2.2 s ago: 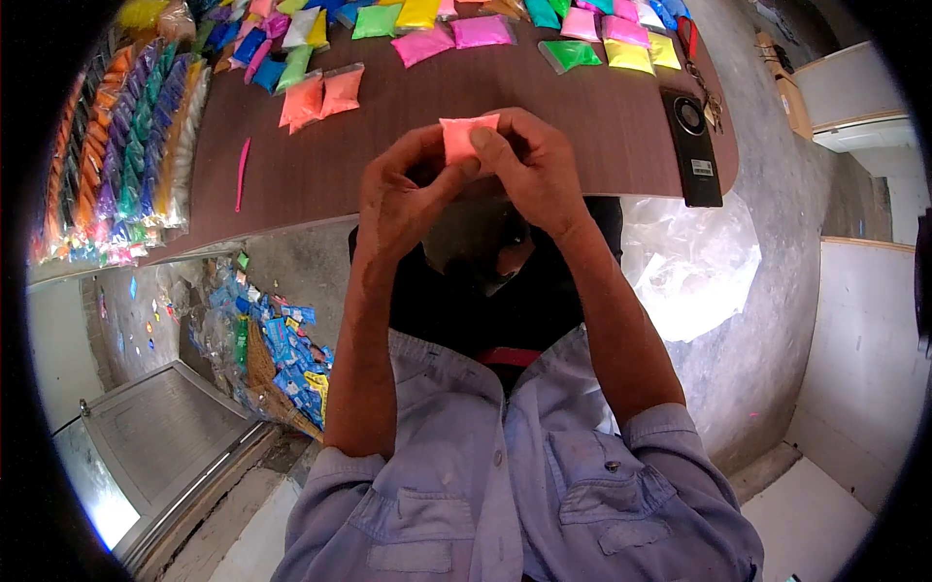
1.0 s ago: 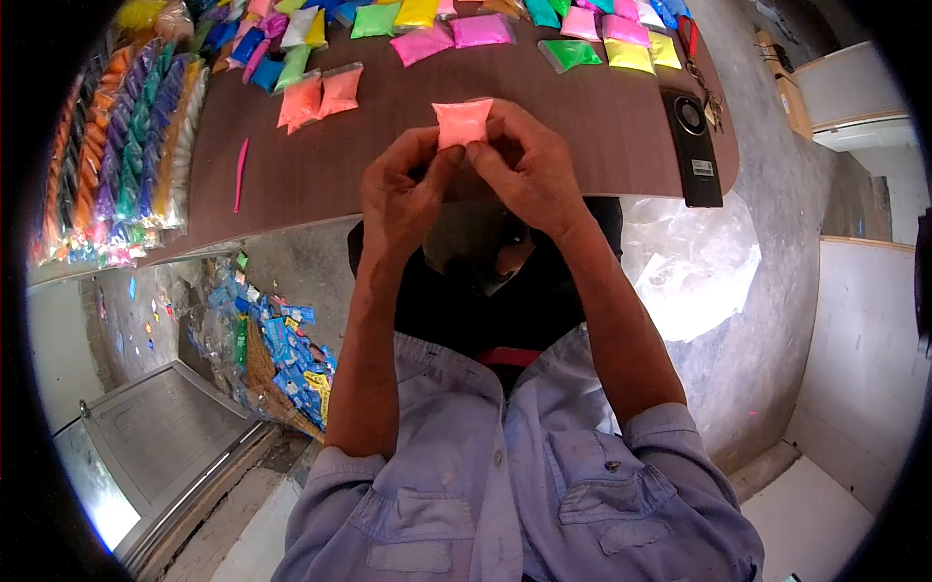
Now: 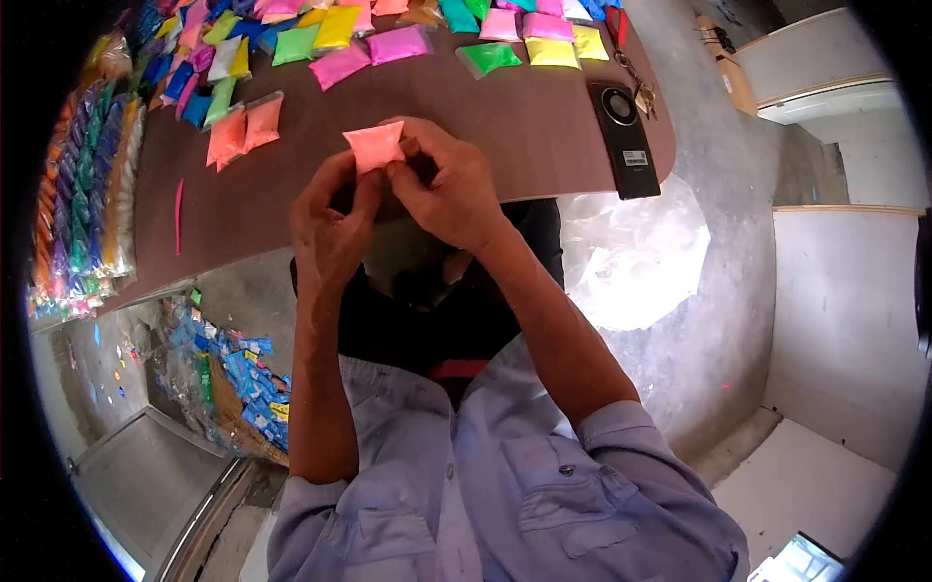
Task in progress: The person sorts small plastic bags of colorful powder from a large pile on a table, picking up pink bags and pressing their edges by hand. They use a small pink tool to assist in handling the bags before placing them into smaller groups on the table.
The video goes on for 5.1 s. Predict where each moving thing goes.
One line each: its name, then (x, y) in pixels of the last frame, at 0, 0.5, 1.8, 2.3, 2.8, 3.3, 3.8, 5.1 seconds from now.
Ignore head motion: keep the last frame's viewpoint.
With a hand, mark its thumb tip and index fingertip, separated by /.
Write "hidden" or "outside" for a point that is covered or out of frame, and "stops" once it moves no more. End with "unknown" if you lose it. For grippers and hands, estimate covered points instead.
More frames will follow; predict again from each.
small salmon-pink plastic bag: (374, 147) (375, 150) (383, 160) (383, 165) (380, 164) (388, 162) stops

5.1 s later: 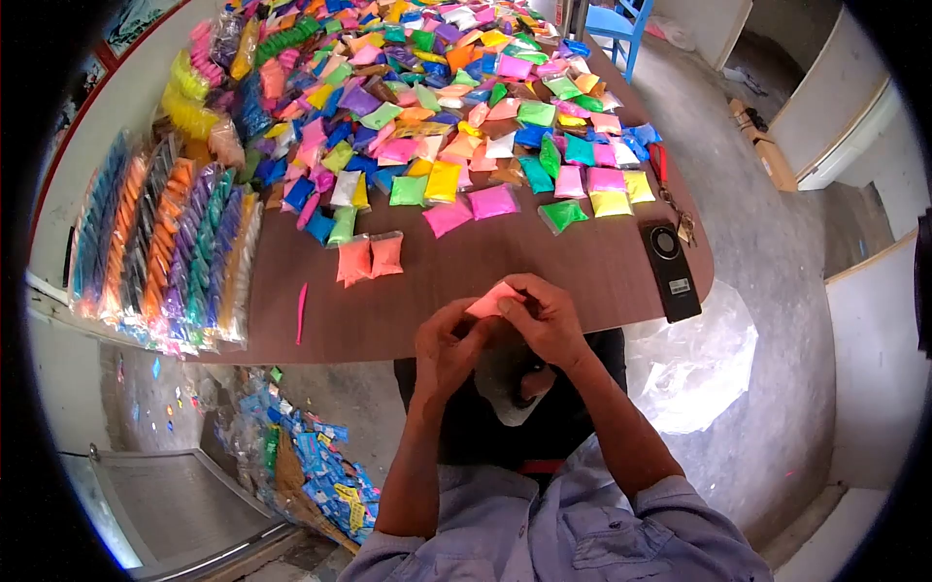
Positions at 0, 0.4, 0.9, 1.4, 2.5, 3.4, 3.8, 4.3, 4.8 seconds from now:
small salmon-pink plastic bag: (494, 301) (494, 304) (493, 307) (489, 305) (501, 302) (509, 302) stops
thin pink plastic tool: (301, 313) (301, 313) (301, 313) (301, 313) (300, 302) (475, 303) (481, 292) (484, 282) (505, 289)
left hand: (489, 321)/(486, 304) (488, 324)/(484, 310) (487, 319)/(484, 310) (486, 320)/(483, 310) (299, 305)/(292, 302) (474, 302)/(467, 302) (479, 293)/(471, 293) (483, 280)/(474, 279) (500, 287)/(490, 285)
right hand: (505, 302)/(501, 286) (503, 304)/(498, 293) (499, 306)/(496, 292) (497, 308)/(495, 291) (504, 334)/(507, 303) stops

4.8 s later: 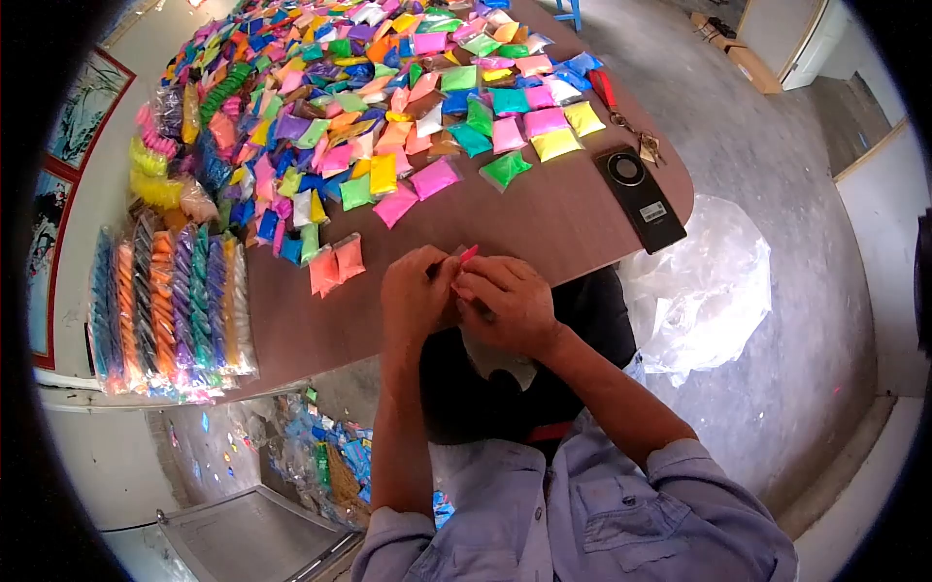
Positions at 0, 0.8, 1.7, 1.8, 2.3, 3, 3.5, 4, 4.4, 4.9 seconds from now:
thin pink plastic tool: (460, 260) (444, 256) (442, 281) (445, 283) (434, 281) (448, 272) (448, 261) (411, 289) (426, 284) (439, 266)
left hand: (452, 260)/(444, 261) (438, 254)/(432, 259) (440, 283)/(437, 286) (443, 286)/(440, 288) (431, 284)/(428, 288) (442, 274)/(438, 276) (443, 256)/(433, 260) (414, 289)/(409, 291) (427, 288)/(423, 289) (439, 270)/(433, 271)
right hand: (467, 301)/(462, 277) (467, 302)/(462, 277) (466, 301)/(462, 279) (465, 300)/(461, 278) (467, 301)/(464, 279) (470, 293)/(463, 280) (470, 298)/(464, 283) (463, 296)/(464, 271) (473, 270)/(473, 260) (475, 271)/(475, 266)

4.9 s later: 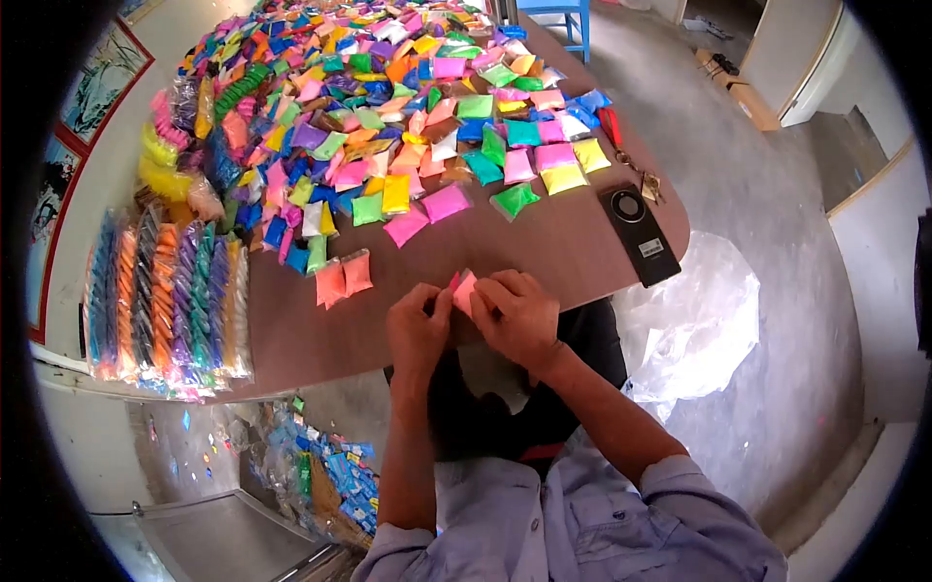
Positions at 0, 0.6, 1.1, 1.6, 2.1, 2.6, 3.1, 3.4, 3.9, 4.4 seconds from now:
thin pink plastic tool: (450, 288) (459, 280) (451, 289) (455, 297) (461, 300) (467, 307) (464, 308) (450, 301) (443, 311) (445, 313)
left hand: (447, 292)/(440, 292) (450, 277)/(441, 282) (449, 292)/(441, 295) (452, 302)/(447, 305) (456, 306)/(452, 310) (460, 312)/(456, 315) (454, 314)/(450, 317) (446, 309)/(441, 313) (443, 316)/(438, 320) (443, 317)/(437, 322)

